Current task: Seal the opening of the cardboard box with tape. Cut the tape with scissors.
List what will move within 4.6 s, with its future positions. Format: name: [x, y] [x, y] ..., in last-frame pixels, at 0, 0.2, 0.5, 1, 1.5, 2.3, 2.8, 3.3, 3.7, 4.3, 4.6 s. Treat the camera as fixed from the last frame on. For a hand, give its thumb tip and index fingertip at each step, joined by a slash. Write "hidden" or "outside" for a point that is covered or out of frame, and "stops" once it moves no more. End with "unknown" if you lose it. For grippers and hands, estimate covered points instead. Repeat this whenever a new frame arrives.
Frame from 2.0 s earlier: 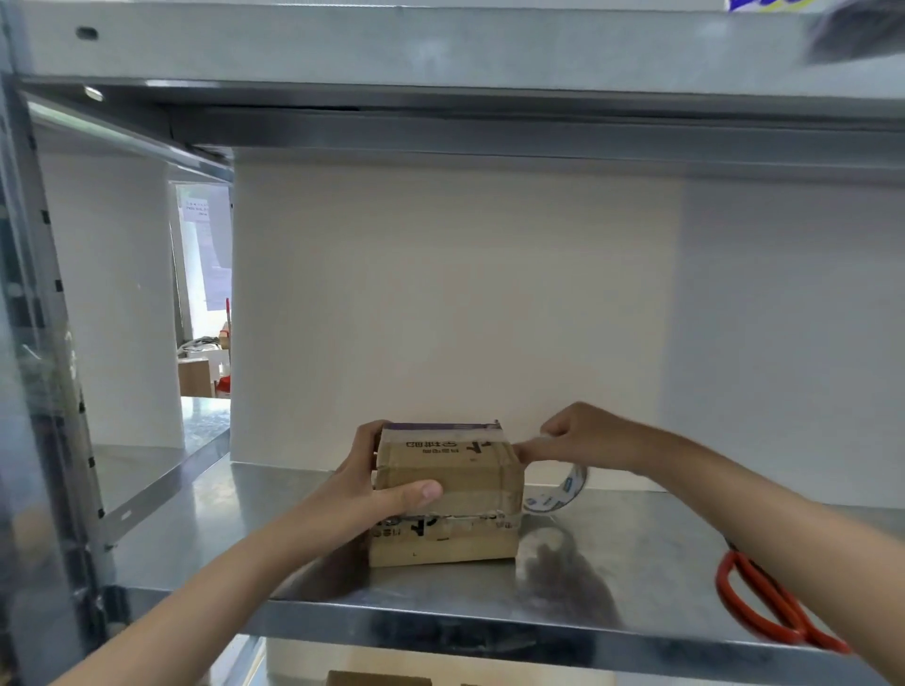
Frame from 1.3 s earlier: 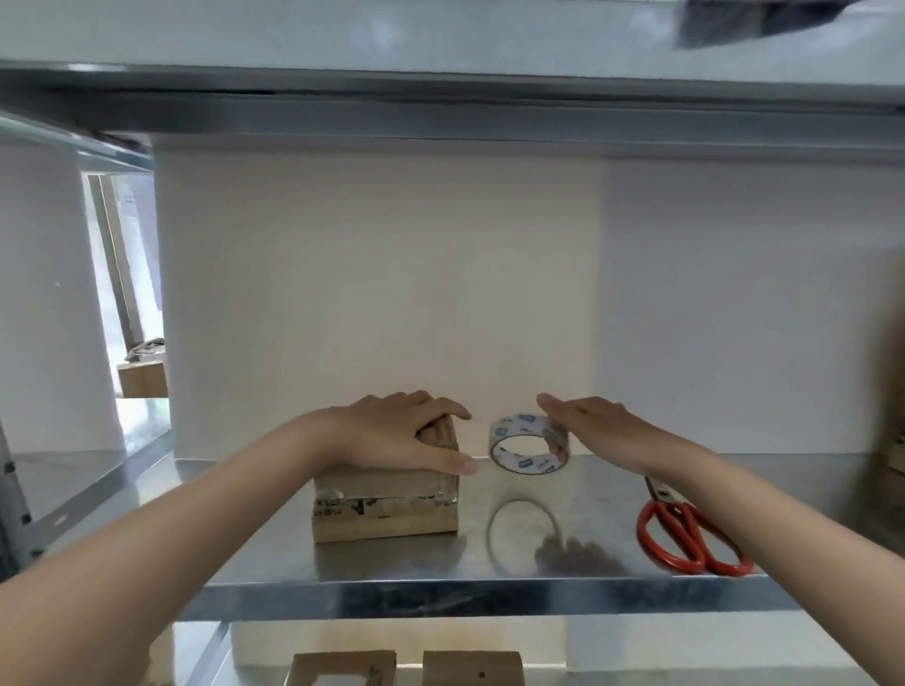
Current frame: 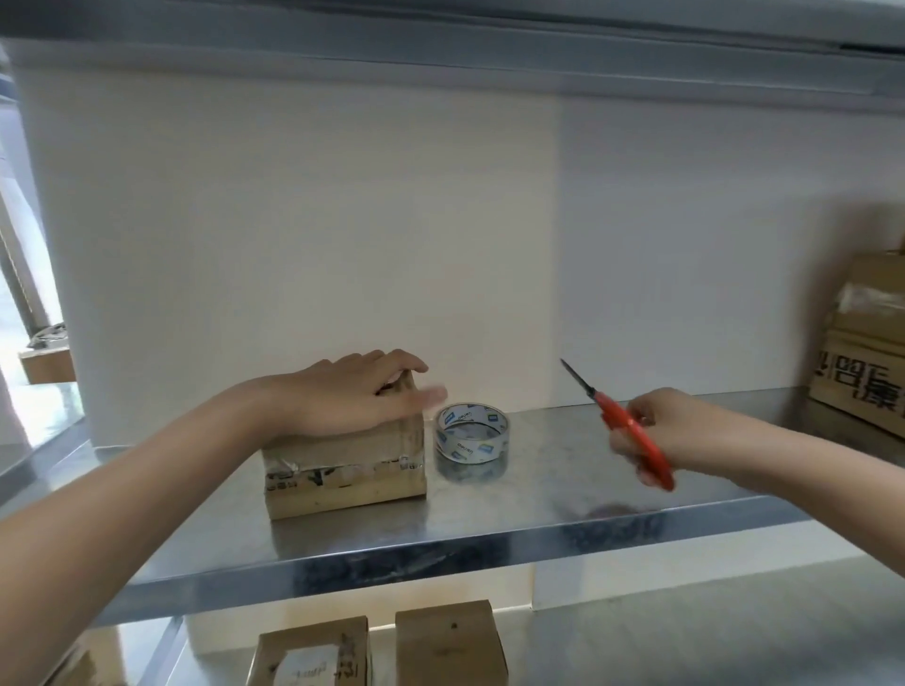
small printed cardboard box with purple stripe: [346, 450] [345, 452] [345, 450] [345, 450] [345, 447] [338, 434] [433, 578] outside [592, 658] [562, 619] [562, 619]
roll of clear tape: [471, 433] [471, 433] [471, 433] [524, 395] [533, 429] stops
red-handled scissors: [622, 427] [543, 490] [480, 454] [604, 435] [636, 467] [644, 475] stops
left hand: [443, 386]/[435, 370] [423, 343]/[424, 347] [426, 353]/[427, 355] [425, 371]/[438, 397] [422, 376]/[423, 415] [243, 379]/[300, 384] [313, 580]/[350, 472] outside [539, 658]/[530, 619] [532, 625]/[519, 590] [738, 645]/[691, 592]
right hand: [593, 441]/[627, 463] [508, 412]/[534, 515] [458, 380]/[473, 474] [568, 428]/[619, 443] [619, 463]/[642, 458] [393, 379]/[383, 380] [554, 540]/[501, 459] outside [631, 659]/[615, 619] [615, 618]/[603, 594] [745, 621]/[717, 570]

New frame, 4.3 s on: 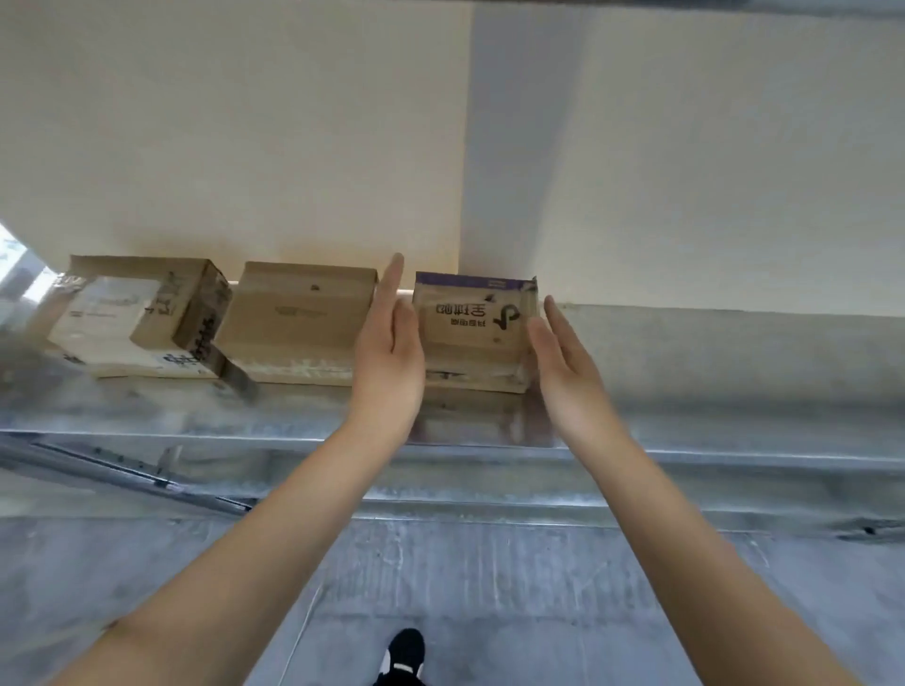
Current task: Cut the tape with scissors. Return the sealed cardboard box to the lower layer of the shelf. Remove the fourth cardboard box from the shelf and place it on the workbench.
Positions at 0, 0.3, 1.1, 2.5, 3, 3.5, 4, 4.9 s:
left hand: [402, 300]/[403, 257] [706, 372]/[660, 270] unknown
right hand: [538, 315]/[543, 289] [747, 342]/[746, 258] unknown

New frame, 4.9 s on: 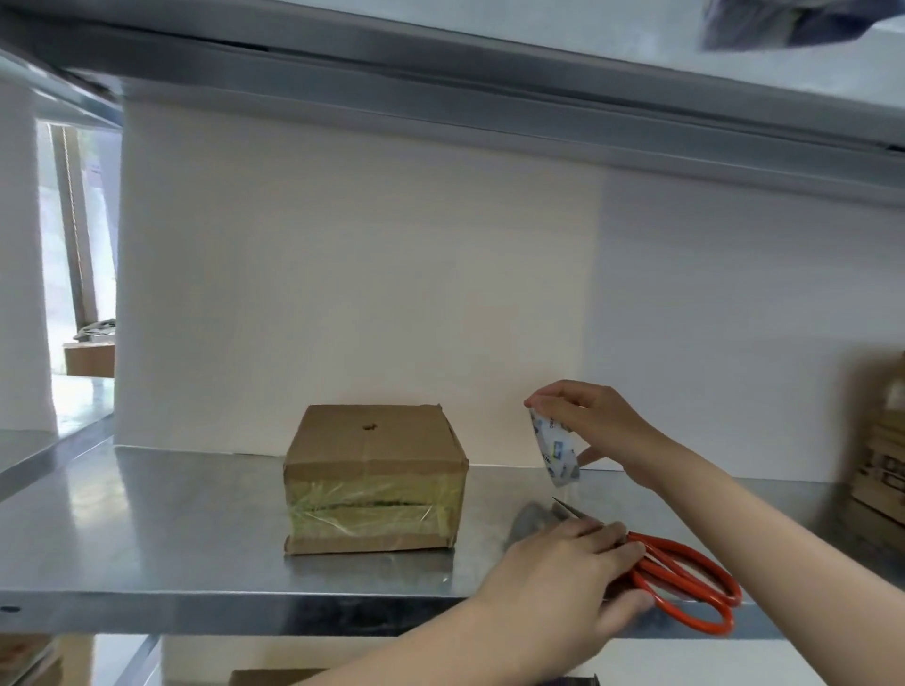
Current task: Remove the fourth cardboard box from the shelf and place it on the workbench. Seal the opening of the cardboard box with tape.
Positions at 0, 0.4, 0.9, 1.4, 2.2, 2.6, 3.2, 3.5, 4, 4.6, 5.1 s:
roll of clear tape: [554, 444] [558, 424] [587, 405] [591, 419] [602, 369] [552, 372] [451, 360] [443, 358] [447, 354] [497, 421] [483, 453]
red-handled scissors: [665, 570] [663, 570] [663, 574] [622, 558] stops
left hand: [650, 582]/[641, 528] [630, 560]/[636, 528] [631, 538]/[625, 514] [557, 468]/[548, 465] [514, 504]/[540, 456] [482, 408]/[442, 385] [392, 418]/[392, 390] [383, 413]/[370, 411] [356, 353]/[330, 379] [292, 404]/[279, 418] [298, 457]/[301, 480]
right hand: [533, 399]/[526, 406] [543, 377]/[540, 379] [579, 370]/[582, 362] [596, 386]/[601, 374] [636, 326]/[611, 325] [570, 311]/[551, 355] [449, 307]/[430, 343] [442, 304]/[426, 346] [454, 302]/[434, 348] [453, 390]/[514, 388] [443, 423]/[496, 422]

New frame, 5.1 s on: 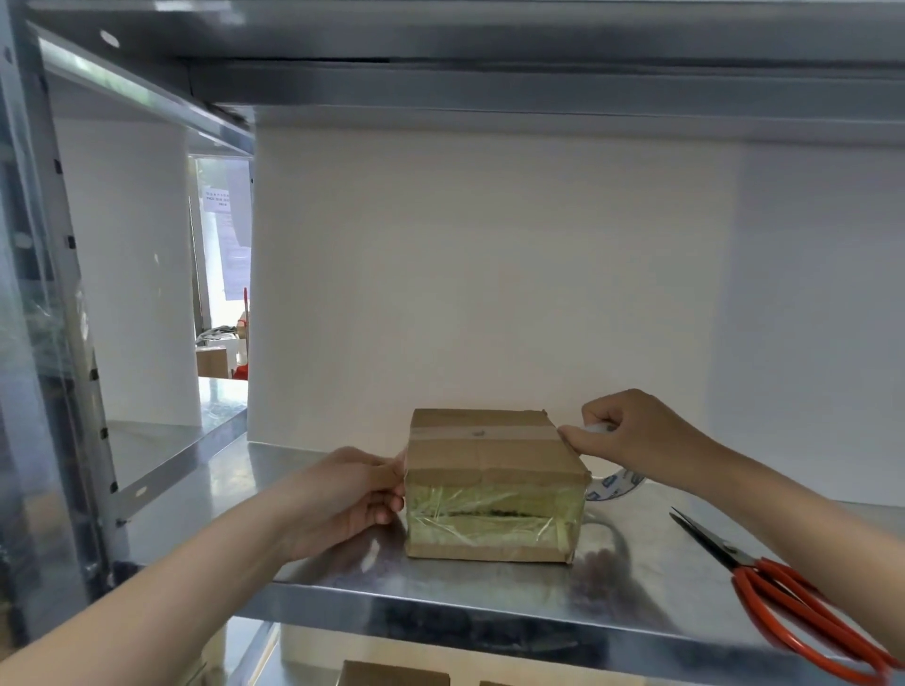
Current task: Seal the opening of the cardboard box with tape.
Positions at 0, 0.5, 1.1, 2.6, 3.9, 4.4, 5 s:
roll of clear tape: [608, 467] [595, 495] [589, 380] [551, 381] [613, 345] [610, 367] [569, 380]
cardboard box with yellow-green taped side: [495, 485] [475, 521] [485, 482] [525, 493] [546, 474] [514, 489] [505, 477]
left hand: [413, 462]/[417, 484] [577, 448]/[551, 429] [555, 475]/[545, 360] [515, 476]/[488, 374] [634, 450]/[580, 354] [516, 460]/[470, 372] [562, 426]/[516, 342]
right hand: [558, 432]/[621, 434] [547, 450]/[606, 464] [590, 329]/[601, 360] [580, 325]/[576, 387] [655, 277]/[632, 360] [592, 299]/[639, 336] [553, 306]/[562, 362]

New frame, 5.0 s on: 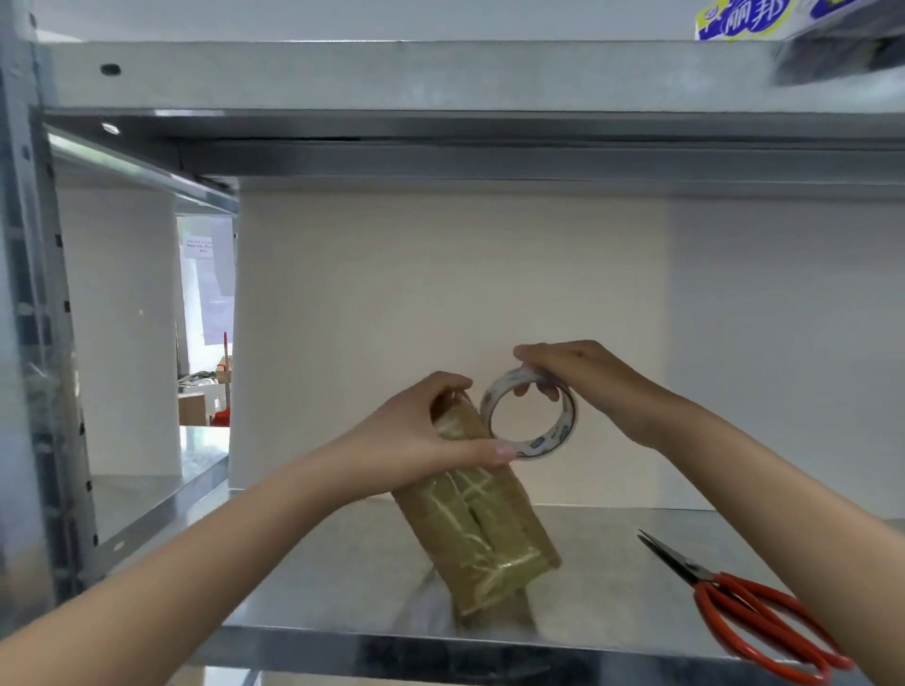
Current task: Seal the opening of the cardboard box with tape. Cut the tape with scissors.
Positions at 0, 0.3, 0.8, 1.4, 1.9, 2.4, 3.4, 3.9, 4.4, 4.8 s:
roll of clear tape: [529, 413] [424, 430] [523, 430] [562, 500] [635, 513] [594, 533] [578, 542] stops
red-handled scissors: [747, 611] [747, 611] [747, 611] [747, 611] [747, 611] [747, 611] [726, 635] [764, 623] [663, 629] [612, 591]
cardboard box with yellow-green taped side: [474, 506] [450, 533] [451, 534] [448, 534] [446, 535] [442, 539] stops
left hand: [520, 455]/[482, 380] [426, 507]/[408, 436] [423, 511]/[409, 432] [451, 461]/[435, 437] [508, 462]/[525, 440] [509, 464]/[529, 444] stops
right hand: [511, 346]/[521, 396] [447, 378]/[452, 443] [504, 383]/[547, 408] [516, 475]/[586, 465] [637, 451]/[665, 514] [603, 533]/[612, 533] [669, 628]/[752, 632] [754, 627]/[785, 643] [609, 512]/[629, 644] [560, 483]/[584, 594]

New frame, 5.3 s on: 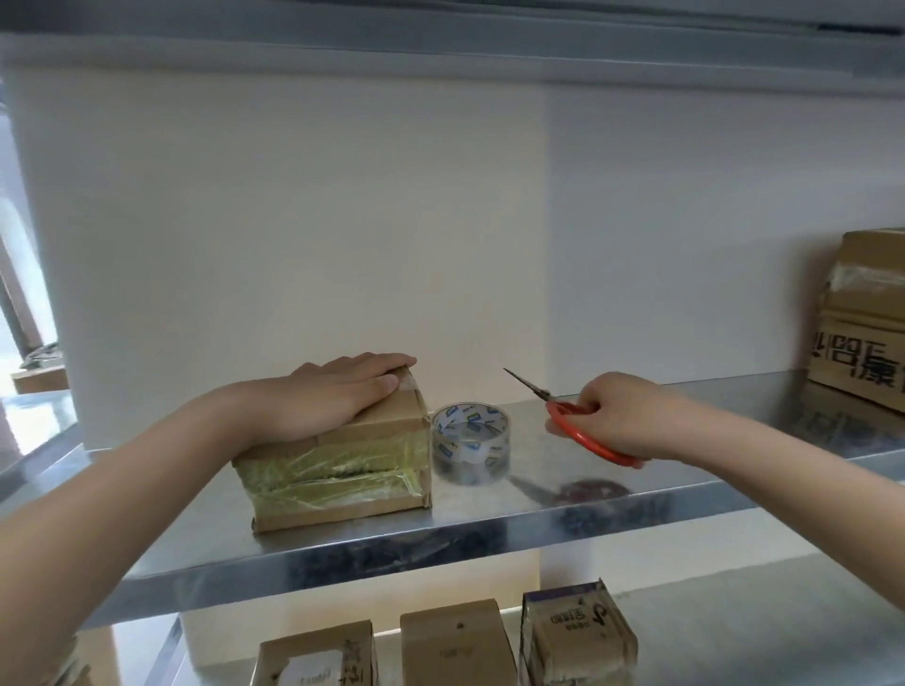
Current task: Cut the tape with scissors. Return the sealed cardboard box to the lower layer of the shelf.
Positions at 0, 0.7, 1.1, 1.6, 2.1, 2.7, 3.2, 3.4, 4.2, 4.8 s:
red-handled scissors: [577, 420] [597, 452] stops
cardboard box with yellow-green taped side: [337, 455] [330, 448] [314, 452] [183, 491] outside outside [713, 626] [712, 624] outside hidden
left hand: [399, 370]/[424, 355] [268, 357]/[308, 337] [323, 455]/[260, 388] [177, 497]/[65, 416] outside/[403, 663] outside/[651, 676] [719, 675]/[648, 614] [702, 658]/[645, 605] outside outside
right hand: [541, 418]/[594, 442] [387, 389]/[413, 359] [392, 374]/[395, 374] [387, 416]/[367, 428] outside/[576, 586] outside/[782, 683] [746, 623]/[751, 611] [746, 619]/[739, 601] outside outside

